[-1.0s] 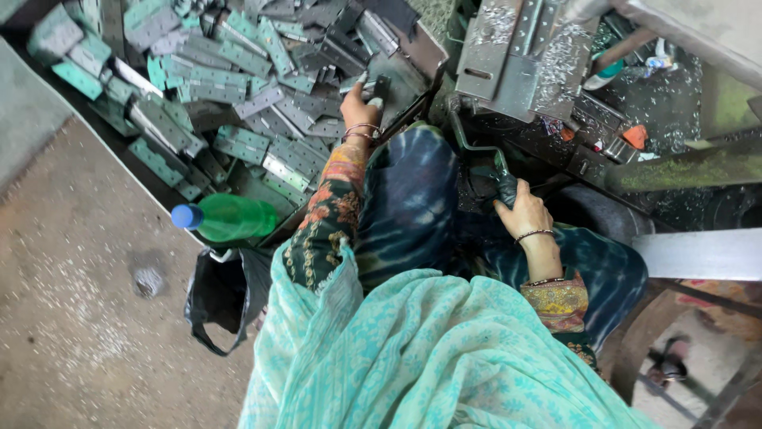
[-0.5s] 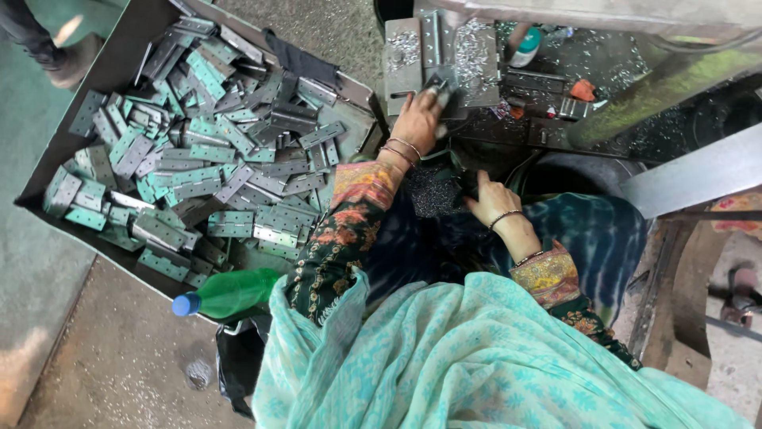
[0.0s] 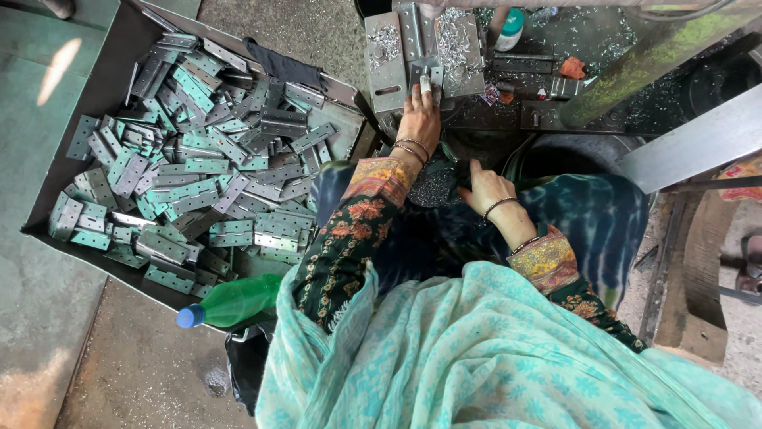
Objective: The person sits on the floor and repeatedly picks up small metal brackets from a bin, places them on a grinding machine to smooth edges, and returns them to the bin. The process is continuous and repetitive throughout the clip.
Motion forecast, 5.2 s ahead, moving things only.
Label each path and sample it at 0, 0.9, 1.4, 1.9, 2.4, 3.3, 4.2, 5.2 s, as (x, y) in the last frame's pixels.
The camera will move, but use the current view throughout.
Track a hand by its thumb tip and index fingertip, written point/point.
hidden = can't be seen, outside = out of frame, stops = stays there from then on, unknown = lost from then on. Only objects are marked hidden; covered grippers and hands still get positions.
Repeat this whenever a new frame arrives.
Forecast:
metal hinge bracket: (426, 81) (425, 81) (419, 78) (423, 75) (423, 70) (419, 67) (419, 55) (417, 94)
bent metal crank handle with dark grip: (461, 170) (462, 180) (464, 177) (464, 184) (466, 185) (463, 185) (466, 183) (454, 163)
left hand: (431, 119)/(429, 95) (432, 96)/(435, 80) (420, 95)/(415, 82) (427, 89)/(419, 79) (425, 90)/(423, 79) (424, 84)/(416, 74) (424, 74)/(419, 61) (410, 107)/(413, 89)
right hand: (460, 194)/(475, 163) (461, 200)/(477, 170) (463, 197)/(477, 171) (461, 200)/(477, 173) (460, 198)/(476, 174) (457, 199)/(474, 175) (461, 198)/(478, 175) (451, 172)/(465, 147)

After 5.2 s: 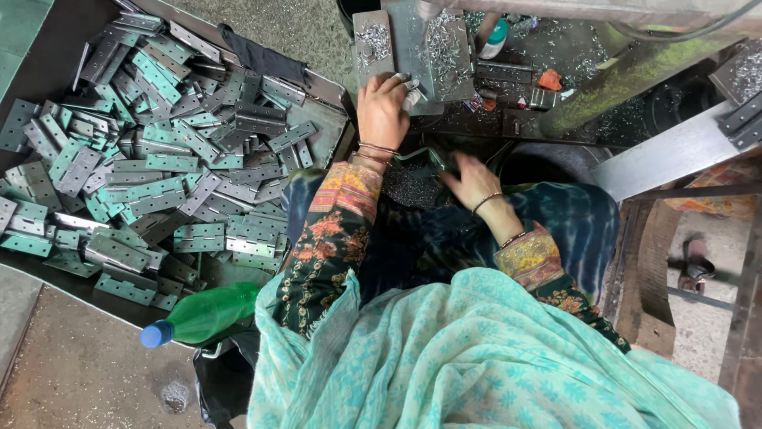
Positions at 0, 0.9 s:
bent metal crank handle with dark grip: (443, 163) (437, 142)
left hand: (403, 106)/(406, 88) (422, 112)/(411, 99)
right hand: (440, 172)/(455, 149) (437, 154)/(441, 122)

